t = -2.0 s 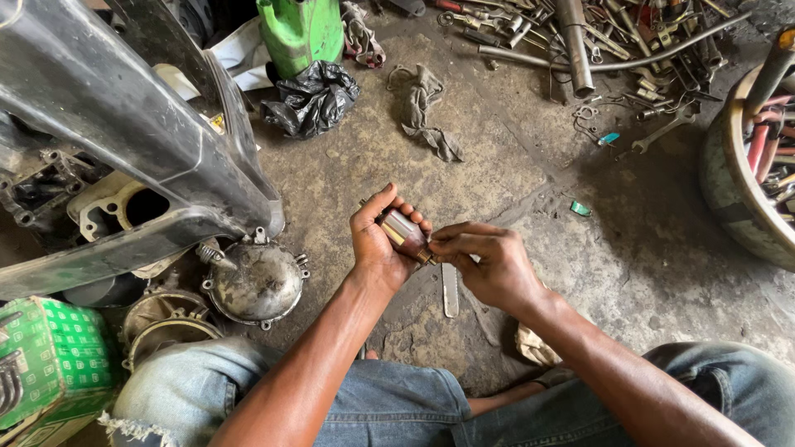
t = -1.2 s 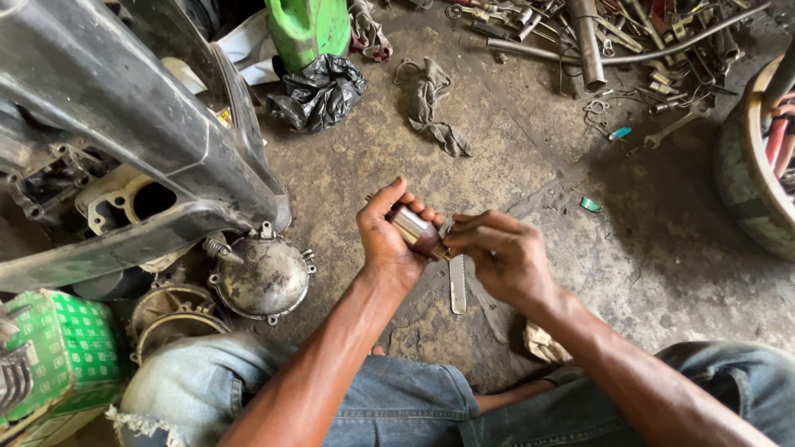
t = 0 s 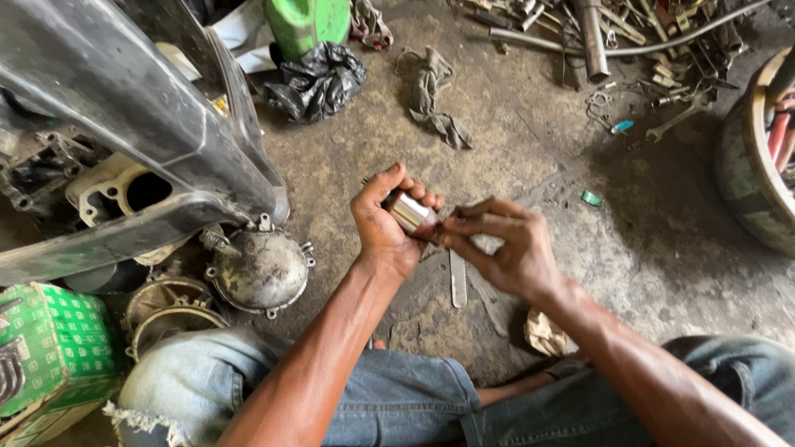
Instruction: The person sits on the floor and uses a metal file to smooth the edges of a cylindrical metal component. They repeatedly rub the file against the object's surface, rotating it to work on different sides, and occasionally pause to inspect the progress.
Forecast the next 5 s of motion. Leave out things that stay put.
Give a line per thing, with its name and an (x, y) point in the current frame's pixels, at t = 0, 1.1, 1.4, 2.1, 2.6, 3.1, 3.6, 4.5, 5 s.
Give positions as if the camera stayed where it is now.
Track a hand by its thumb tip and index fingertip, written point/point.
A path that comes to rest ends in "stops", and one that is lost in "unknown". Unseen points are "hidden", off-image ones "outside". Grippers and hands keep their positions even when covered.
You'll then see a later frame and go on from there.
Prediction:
right hand: (446, 239)/(447, 226) (452, 245)/(446, 226) (452, 248)/(442, 233) (453, 242)/(450, 231) (450, 249)/(443, 241) (439, 269)/(436, 251) (447, 258)/(442, 244) (445, 263)/(441, 250) (441, 256)/(438, 250)

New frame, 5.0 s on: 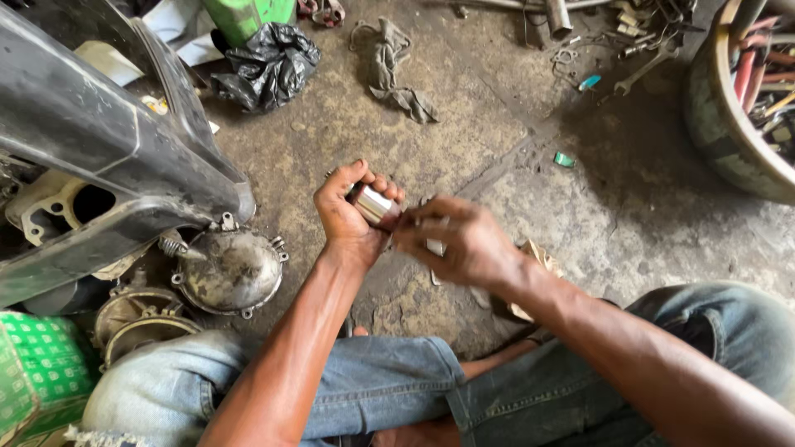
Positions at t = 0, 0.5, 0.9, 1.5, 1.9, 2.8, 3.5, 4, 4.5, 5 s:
cylindrical metal motor armature: (375, 206) (375, 207) (374, 203) (374, 195) (373, 197) (384, 215) (393, 223) (402, 233) (405, 234) (409, 231)
small dark abrasive piece: hidden hidden (400, 232) (432, 181) (433, 184) (435, 190) (427, 221) hidden hidden hidden
left hand: (358, 165)/(363, 177) (357, 166)/(362, 177) (356, 160)/(361, 173) (349, 158)/(360, 168) (353, 150)/(361, 160) (358, 165)/(367, 182) (398, 242)/(388, 216) (366, 256)/(403, 198) (377, 254)/(403, 208) (377, 254)/(402, 211)
right hand: (402, 242)/(398, 236) (407, 246)/(402, 242) (414, 228)/(409, 218) (435, 192)/(434, 173) (410, 226)/(405, 218) (443, 206)/(430, 176) (432, 220)/(431, 215) (416, 222)/(422, 218) (419, 221)/(423, 219) (420, 212)/(423, 215)

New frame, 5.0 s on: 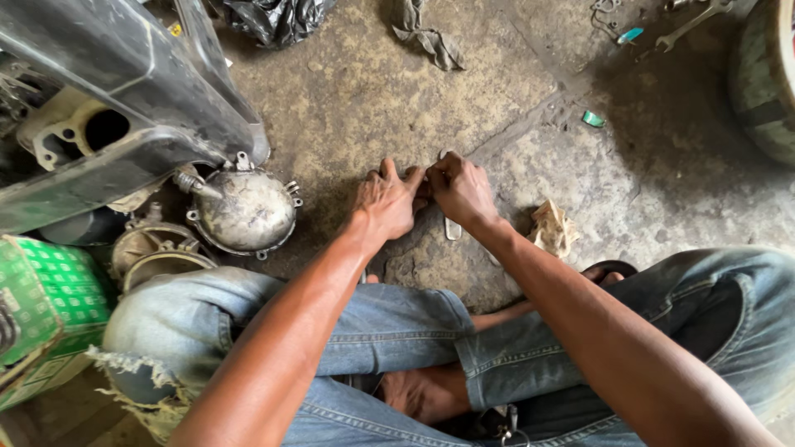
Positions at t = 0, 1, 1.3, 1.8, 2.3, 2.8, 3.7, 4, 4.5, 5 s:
right hand: (434, 171)/(438, 175) (433, 173)/(436, 178) (437, 177)/(440, 181) (435, 173)/(438, 179) (436, 181)/(441, 183) (438, 176)/(440, 181) (435, 168)/(440, 178) (440, 184)/(442, 194) (436, 173)/(442, 180) (436, 167)/(439, 178)

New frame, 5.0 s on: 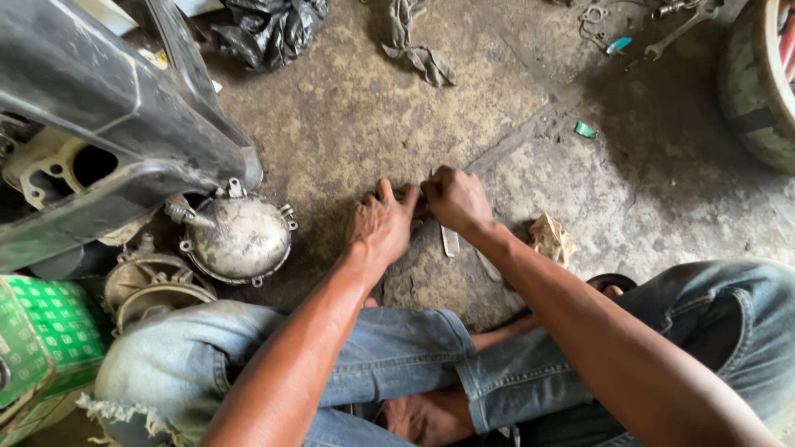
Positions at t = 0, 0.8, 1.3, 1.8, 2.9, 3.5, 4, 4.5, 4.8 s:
cylindrical metal motor armature: (420, 207) (418, 208) (418, 210) (422, 210) (422, 208) (410, 210) (425, 197) (450, 204) (450, 204)
left hand: (390, 222)/(411, 187) (390, 221)/(407, 190) (382, 223)/(412, 187) (394, 223)/(411, 190) (392, 223)/(408, 188) (398, 230)/(391, 188) (451, 207)/(437, 193) (475, 219)/(474, 196) (478, 218)/(464, 205)
right hand: (428, 181)/(432, 191) (425, 184)/(433, 191) (430, 193)/(434, 207) (437, 189)/(447, 195) (436, 189)/(445, 195) (456, 181)/(458, 187) (461, 172)/(454, 161) (459, 179)/(443, 171) (471, 170)/(454, 170)

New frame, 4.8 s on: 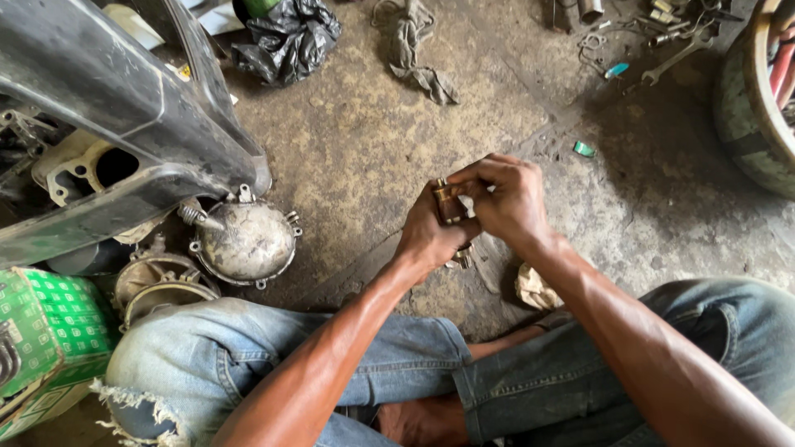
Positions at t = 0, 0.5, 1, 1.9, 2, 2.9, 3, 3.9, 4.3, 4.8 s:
small dark abrasive piece: hidden hidden hidden hidden (456, 183) hidden hidden hidden hidden (456, 166)
left hand: (478, 225)/(465, 212) (476, 227)/(466, 210) (480, 225)/(466, 214) (476, 225)/(461, 208) (473, 229)/(455, 204) (437, 175)/(456, 186) (449, 188)/(466, 193) (444, 178)/(457, 192) (442, 179)/(462, 197) (424, 165)/(457, 190)
right hand: (472, 179)/(456, 178) (465, 180)/(451, 181) (477, 176)/(460, 179) (470, 180)/(455, 186) (480, 171)/(471, 173) (464, 178)/(464, 209) (471, 174)/(461, 192) (476, 181)/(464, 191) (472, 176)/(472, 208) (463, 170)/(461, 162)

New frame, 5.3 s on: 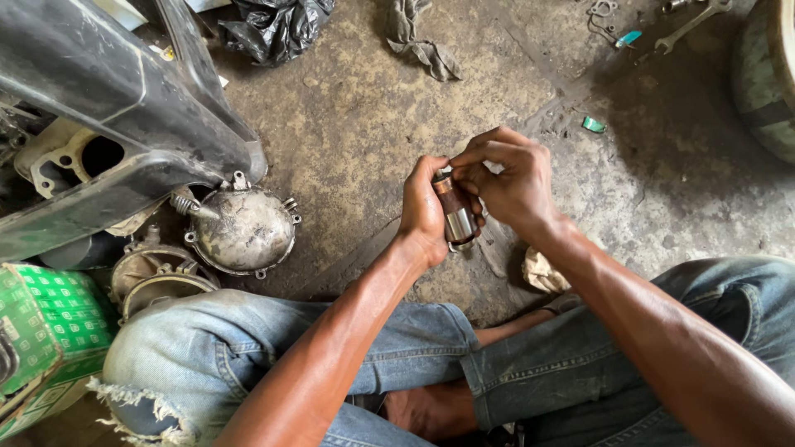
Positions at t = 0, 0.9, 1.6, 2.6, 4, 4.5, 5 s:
small dark abrasive piece: (446, 169) (443, 164) (445, 162) hidden hidden (470, 133) hidden
left hand: (441, 157)/(470, 181) (435, 155)/(461, 169) (435, 150)/(461, 172) (427, 149)/(457, 172) (423, 142)/(456, 163) (423, 131)/(471, 172) (438, 153)/(468, 165)
right hand: (463, 161)/(458, 159) (473, 154)/(458, 161) (477, 146)/(457, 151) (474, 153)/(461, 155) (457, 160)/(448, 163) (490, 137)/(484, 130) (464, 160)/(454, 161)

